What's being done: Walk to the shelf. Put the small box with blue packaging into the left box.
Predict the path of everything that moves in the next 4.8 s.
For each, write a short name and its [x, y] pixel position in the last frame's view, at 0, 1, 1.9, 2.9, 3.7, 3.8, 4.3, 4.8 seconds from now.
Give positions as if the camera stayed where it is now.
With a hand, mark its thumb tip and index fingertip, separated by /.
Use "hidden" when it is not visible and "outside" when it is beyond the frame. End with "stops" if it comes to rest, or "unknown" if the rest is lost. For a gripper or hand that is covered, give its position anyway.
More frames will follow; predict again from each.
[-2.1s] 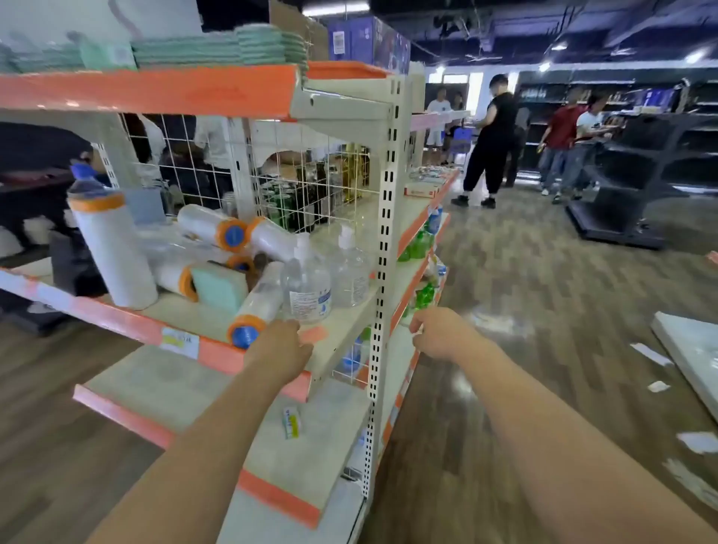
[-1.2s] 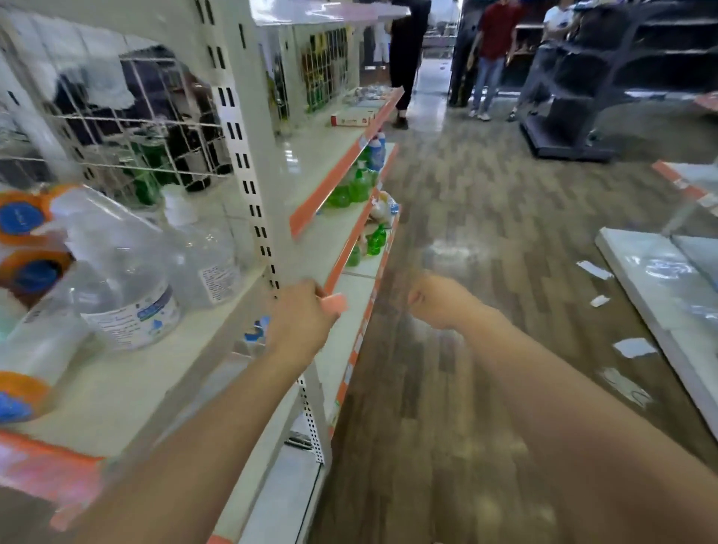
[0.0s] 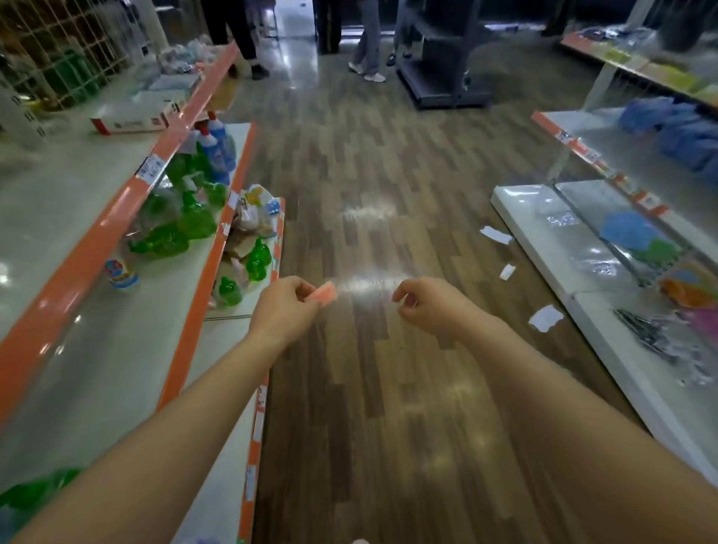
pink eraser: [322, 295] [294, 163] [250, 97] [224, 46] [196, 44] stops
left hand: [324, 293]/[318, 294] [289, 159]/[288, 159] [250, 95]/[248, 96] [222, 45]/[220, 46] [191, 47]/[190, 47] [191, 46]/[189, 47] [204, 49]/[203, 51] [223, 66]/[225, 66]
right hand: [400, 303]/[392, 296] [351, 146]/[344, 149] [286, 92]/[283, 96] [252, 43]/[247, 47] [206, 36]/[198, 40] [206, 37]/[199, 40] [214, 40]/[207, 44] [226, 58]/[221, 62]

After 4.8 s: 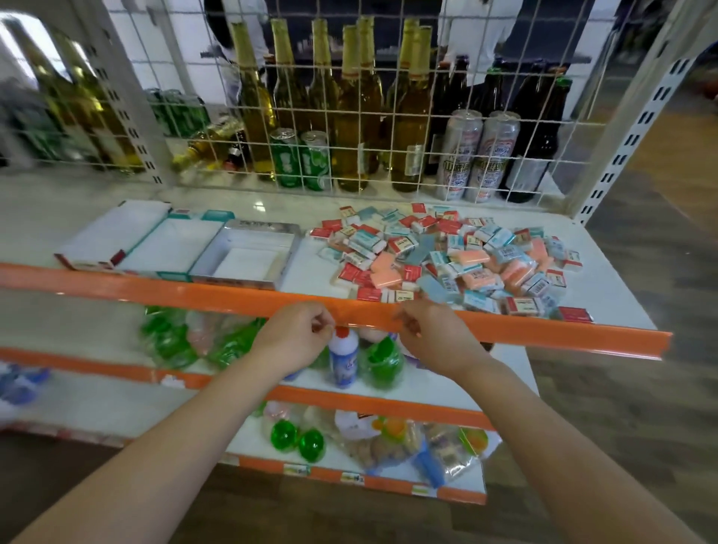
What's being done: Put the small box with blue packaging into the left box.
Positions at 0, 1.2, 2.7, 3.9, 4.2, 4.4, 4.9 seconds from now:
small blue-and-white boxed eraser: hidden hidden [363, 236] [376, 265] [371, 259] [368, 253] [374, 264]
small blue-and-white boxed eraser: hidden hidden [423, 246] [431, 257] [426, 248] [424, 242] [429, 263]
left hand: [330, 321]/[334, 326] [354, 232]/[346, 246] [356, 223]/[354, 215] [366, 265]/[362, 249] [361, 260]/[364, 254] [358, 253]/[361, 249] [362, 261]/[365, 255]
right hand: [406, 323]/[392, 315] [394, 232]/[386, 217] [428, 249]/[418, 232] [443, 259]/[424, 238] [430, 245]/[427, 231] [436, 241]/[424, 224] [445, 265]/[440, 256]

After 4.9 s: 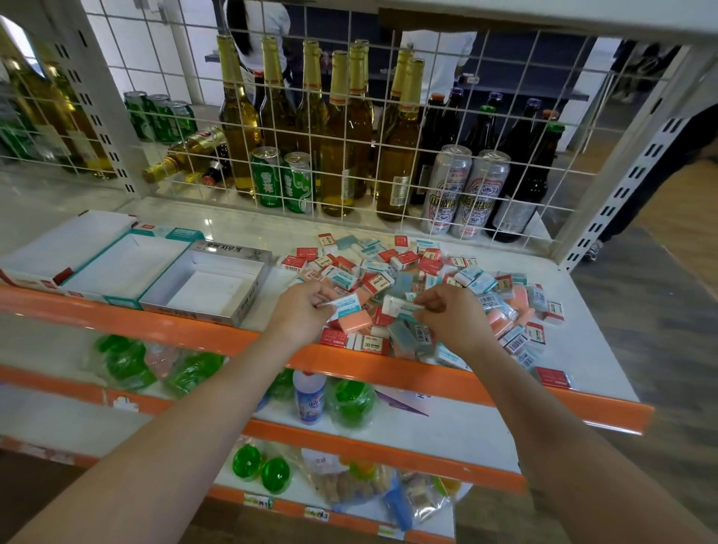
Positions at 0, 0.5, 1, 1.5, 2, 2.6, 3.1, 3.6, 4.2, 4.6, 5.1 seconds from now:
small blue-and-white boxed eraser: [343, 305] [316, 289] [241, 267] [149, 243] [143, 254] [146, 255] [153, 248] [152, 249] [149, 247] stops
small blue-and-white boxed eraser: [403, 308] [366, 286] [292, 263] [190, 241] [167, 250] [174, 256] stops
left hand: [331, 301]/[335, 294] [299, 288]/[310, 279] [219, 263]/[232, 255] [122, 233]/[134, 229] [129, 233]/[134, 229] [142, 256]/[162, 225] [149, 246]/[164, 225] [141, 244]/[157, 241] [144, 232]/[156, 228] [215, 238]/[227, 237] [316, 266]/[315, 269]
right hand: [419, 312]/[415, 302] [390, 281]/[379, 272] [313, 256]/[303, 250] [204, 230]/[203, 226] [174, 236]/[178, 235] [160, 257]/[178, 228] [168, 250]/[178, 227] [165, 246]/[172, 240] [175, 240]/[181, 235] [271, 244]/[274, 238] [369, 271]/[373, 263]

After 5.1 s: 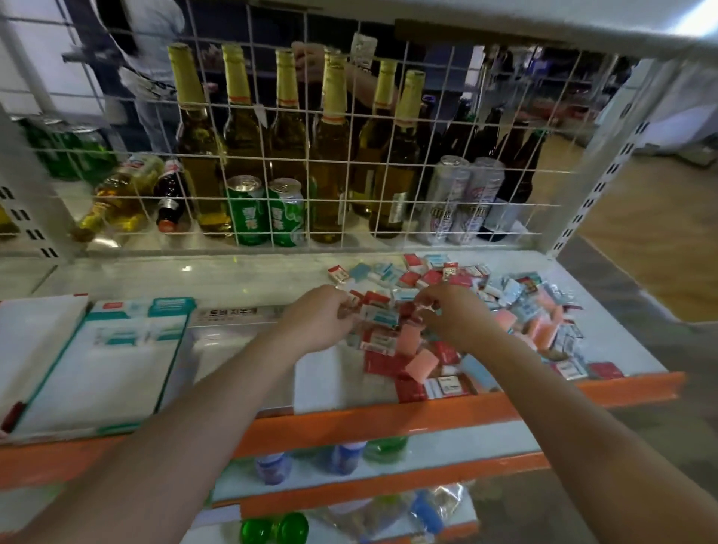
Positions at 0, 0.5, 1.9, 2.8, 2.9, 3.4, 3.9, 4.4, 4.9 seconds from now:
small blue-and-white boxed eraser: [379, 316] [384, 314] [380, 301] [380, 312] [387, 311] [395, 313] [364, 319] [232, 311] [95, 341]
small blue-and-white boxed eraser: hidden hidden [436, 313] [438, 317] [443, 313] [448, 311] [420, 315] [291, 313] [156, 339]
left hand: [360, 313]/[354, 314] [375, 318]/[369, 310] [368, 297]/[367, 293] [365, 310]/[366, 305] [369, 309]/[373, 305] [371, 309]/[380, 299] [338, 313]/[351, 307] [203, 301]/[214, 293] [61, 327]/[83, 316]
right hand: [421, 306]/[415, 295] [429, 291]/[416, 280] [429, 319]/[427, 308] [450, 327]/[441, 303] [461, 320]/[449, 302] [467, 310]/[458, 301] [443, 310]/[431, 301] [313, 299]/[299, 293] [178, 316]/[173, 313]

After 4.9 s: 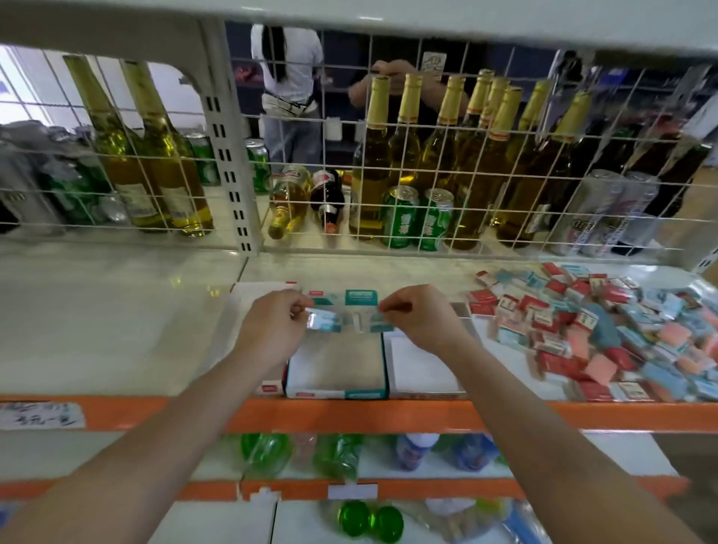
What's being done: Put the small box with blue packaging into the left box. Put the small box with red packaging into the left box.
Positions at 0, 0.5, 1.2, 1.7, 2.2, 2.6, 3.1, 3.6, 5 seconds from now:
small blue-and-white boxed eraser: [323, 321] [314, 330] [326, 339] [328, 334] [325, 335] stops
small blue-and-white boxed eraser: [374, 323] [360, 332] [351, 338] [349, 332] [356, 334] stops
small red-and-white boxed eraser: [548, 344] [548, 344] [548, 344] [548, 344] [548, 344] [548, 344] [547, 343] [539, 327] [534, 326]
left hand: [301, 307]/[308, 300] [298, 309]/[304, 303] [320, 328]/[318, 328] [325, 331]/[324, 327] [393, 310]/[397, 302] [510, 323]/[507, 313] [550, 345]/[532, 326] [536, 337]/[540, 316] [527, 326]/[525, 315]
right hand: [388, 305]/[378, 302] [368, 318]/[363, 314] [361, 326]/[360, 327] [362, 326]/[361, 329] [460, 311]/[452, 300] [569, 321]/[552, 307] [604, 318]/[587, 302] [593, 322]/[572, 304] [608, 325]/[591, 317]

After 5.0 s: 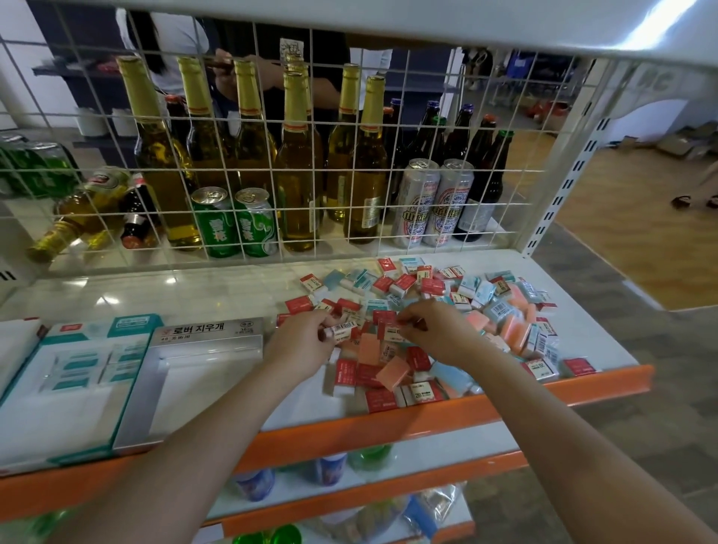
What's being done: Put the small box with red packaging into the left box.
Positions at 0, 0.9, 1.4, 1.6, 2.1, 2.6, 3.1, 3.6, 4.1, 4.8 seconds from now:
small red-and-white boxed eraser: [339, 333] [336, 331] [339, 313] [332, 322] [255, 328] [37, 340] outside outside outside outside
small red-and-white boxed eraser: [394, 334] [387, 338] [388, 310] [380, 320] [309, 320] [113, 335] outside outside outside outside
left hand: [331, 334]/[334, 321] [324, 332]/[330, 318] [325, 314]/[331, 299] [319, 320]/[326, 307] [239, 325]/[248, 310] [15, 333]/[36, 315] outside outside outside outside
right hand: [403, 324]/[395, 317] [405, 337]/[390, 324] [407, 311]/[397, 299] [398, 321]/[387, 306] [329, 316]/[318, 305] [138, 327]/[137, 315] [3, 344]/[2, 343] outside/[12, 363] outside/[11, 356] outside/[15, 356]

